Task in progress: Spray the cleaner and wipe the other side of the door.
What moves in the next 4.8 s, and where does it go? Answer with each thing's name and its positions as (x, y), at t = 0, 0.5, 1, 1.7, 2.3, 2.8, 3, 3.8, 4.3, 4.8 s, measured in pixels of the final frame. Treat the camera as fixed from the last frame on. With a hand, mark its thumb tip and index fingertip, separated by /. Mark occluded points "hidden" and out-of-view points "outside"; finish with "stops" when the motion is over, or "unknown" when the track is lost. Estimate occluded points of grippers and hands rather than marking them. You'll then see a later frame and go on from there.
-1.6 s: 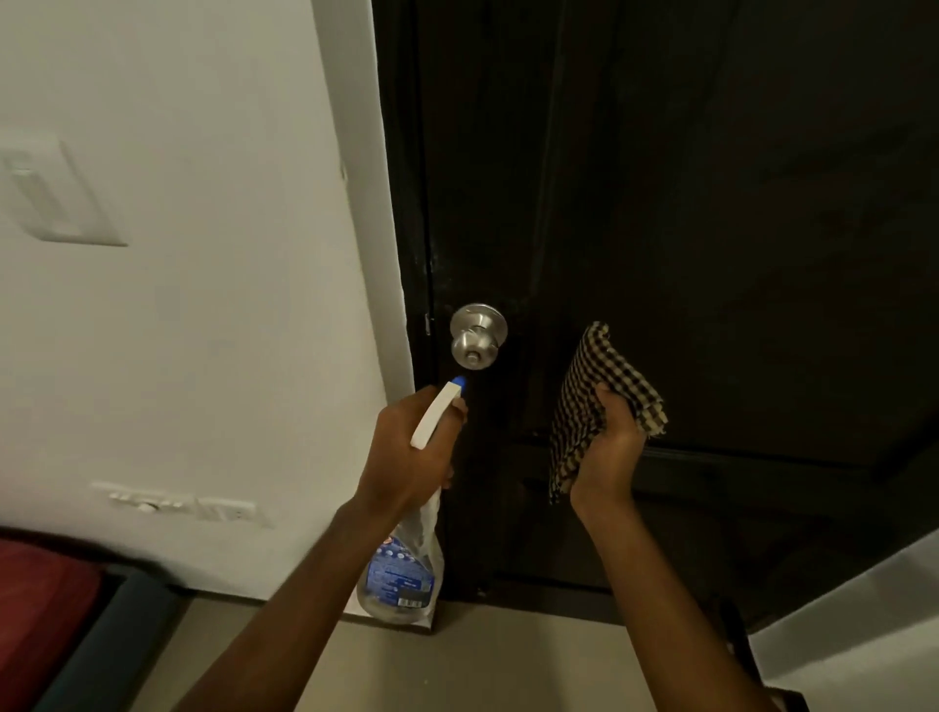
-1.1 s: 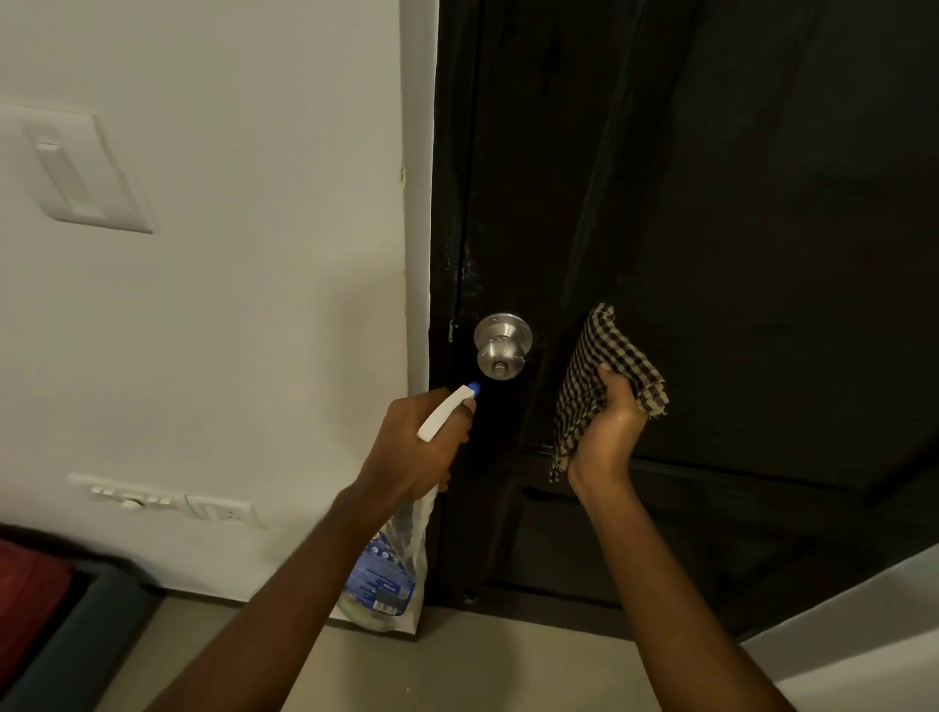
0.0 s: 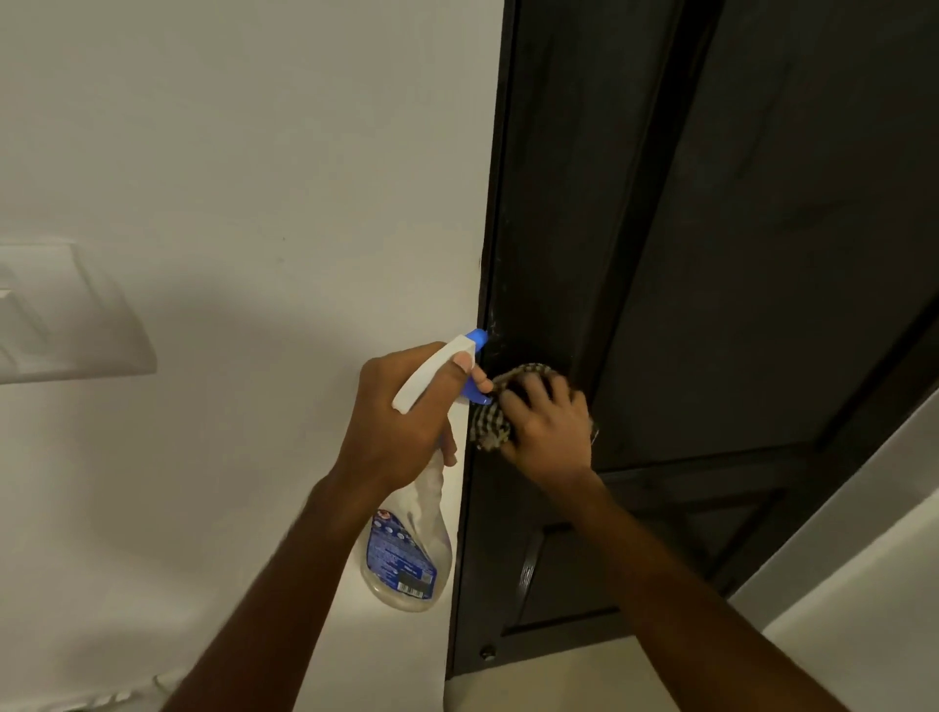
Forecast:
black and beige checkered cloth: (525, 402) (550, 401) (544, 413) (547, 378) (555, 400) (517, 402) (513, 409) (536, 419) (523, 395) (645, 344)
left hand: (486, 352)/(472, 390) (464, 348)/(470, 378) (471, 350)/(470, 373) (449, 361)/(455, 377) (464, 354)/(463, 373) (455, 355)/(462, 369) (456, 349)/(461, 376) (457, 359)/(464, 375) stops
right hand: (496, 432)/(510, 392) (493, 409)/(517, 376) (577, 385)/(562, 375) (532, 380)/(544, 365) (508, 418)/(526, 381) (547, 406)/(520, 392) (554, 404)/(523, 389) (569, 382)/(562, 375) (500, 424)/(520, 384) (647, 321)/(662, 310)

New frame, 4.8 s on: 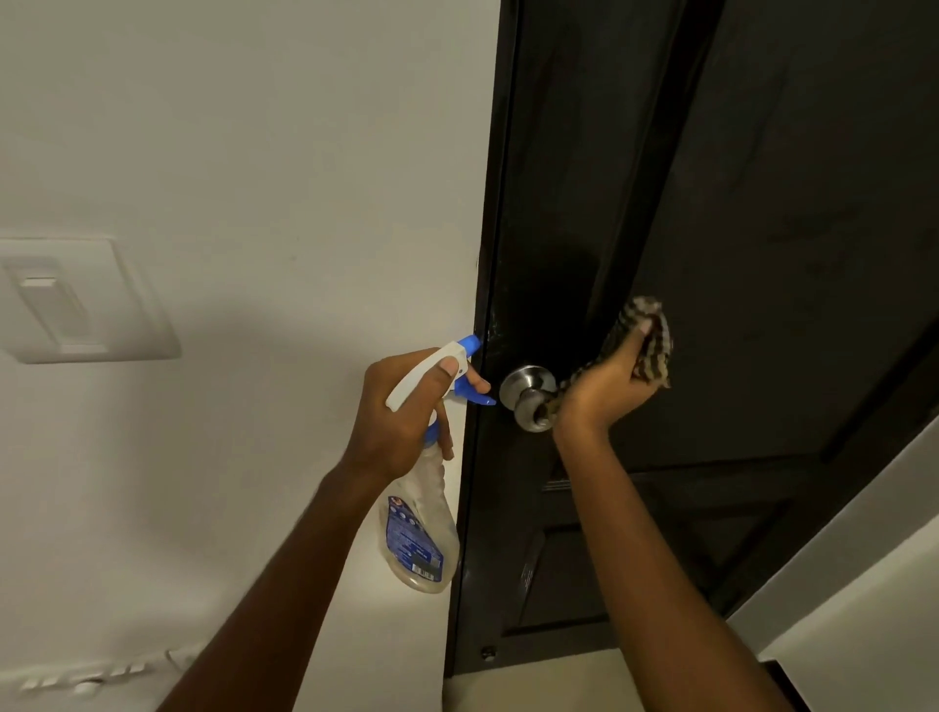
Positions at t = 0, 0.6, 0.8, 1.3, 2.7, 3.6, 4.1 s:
clear spray bottle with white and blue trigger: (421, 470) (433, 468) (434, 469) (431, 471) (425, 472) (373, 482) (380, 487)
black and beige checkered cloth: (640, 346) (538, 353) (553, 372) (534, 376) (542, 430) (601, 426) (538, 384)
left hand: (452, 351)/(455, 372) (445, 350)/(452, 381) (448, 347)/(452, 377) (445, 344)/(451, 381) (446, 353)/(450, 378) (411, 370)/(426, 396) (408, 366)/(428, 381)
right hand: (641, 325)/(657, 314) (540, 404)/(493, 372) (541, 415)/(508, 373) (514, 386)/(537, 364) (561, 396)/(559, 384) (591, 408)/(602, 404) (512, 401)/(555, 374)

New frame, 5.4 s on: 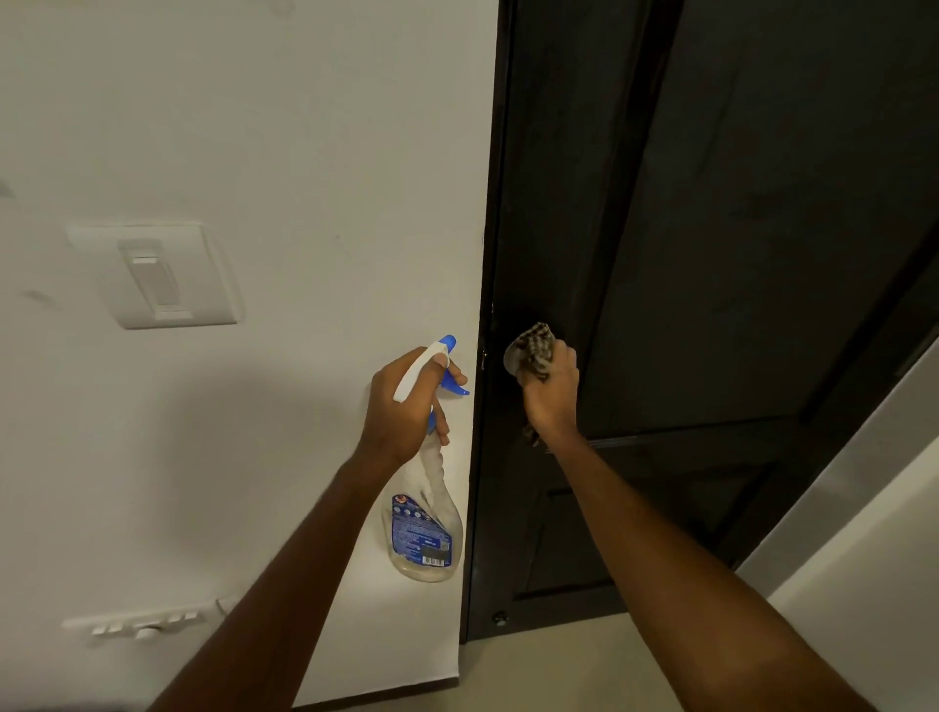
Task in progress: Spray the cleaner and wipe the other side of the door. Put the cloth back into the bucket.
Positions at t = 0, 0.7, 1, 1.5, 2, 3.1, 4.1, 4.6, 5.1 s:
clear spray bottle with white and blue trigger: (425, 467) (435, 519) (405, 543) (353, 537) (370, 541) (405, 494) (418, 494) (480, 506) (747, 704)
black and beige checkered cloth: (537, 355) (530, 462) (487, 476) (427, 470) (438, 472) (463, 438) (477, 442) (542, 468) outside
dark wooden door with silver knob: (695, 308) (695, 308) (695, 308) (692, 314) (721, 339) (692, 313) stops
left hand: (443, 365)/(454, 360) (487, 432)/(467, 411) (451, 448)/(434, 427) (402, 442)/(391, 431) (413, 447)/(401, 432) (444, 414)/(429, 395) (458, 416)/(441, 397) (534, 441)/(517, 415) (822, 655)/(820, 624)
right hand: (526, 367)/(539, 345) (535, 421)/(514, 415) (522, 429)/(515, 416) (512, 364)/(545, 350) (540, 422)/(570, 404) (510, 362)/(542, 345) (510, 361)/(543, 356) (585, 454)/(557, 452) outside/(855, 692)

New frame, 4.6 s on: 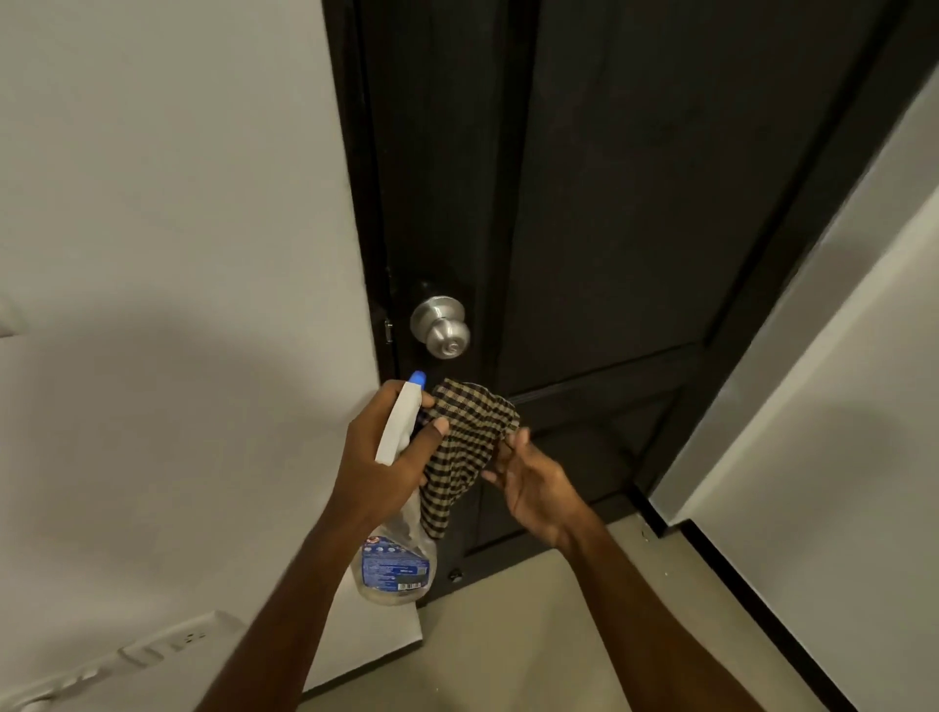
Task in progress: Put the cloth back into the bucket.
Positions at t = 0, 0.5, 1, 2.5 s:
clear spray bottle with white and blue trigger: (398, 502) (683, 650) outside hidden
black and beige checkered cloth: (465, 445) (772, 631) outside outside
left hand: (450, 420)/(428, 394) (745, 587)/(742, 559) outside unknown
right hand: (508, 422)/(483, 421) (786, 626)/(770, 598) outside outside

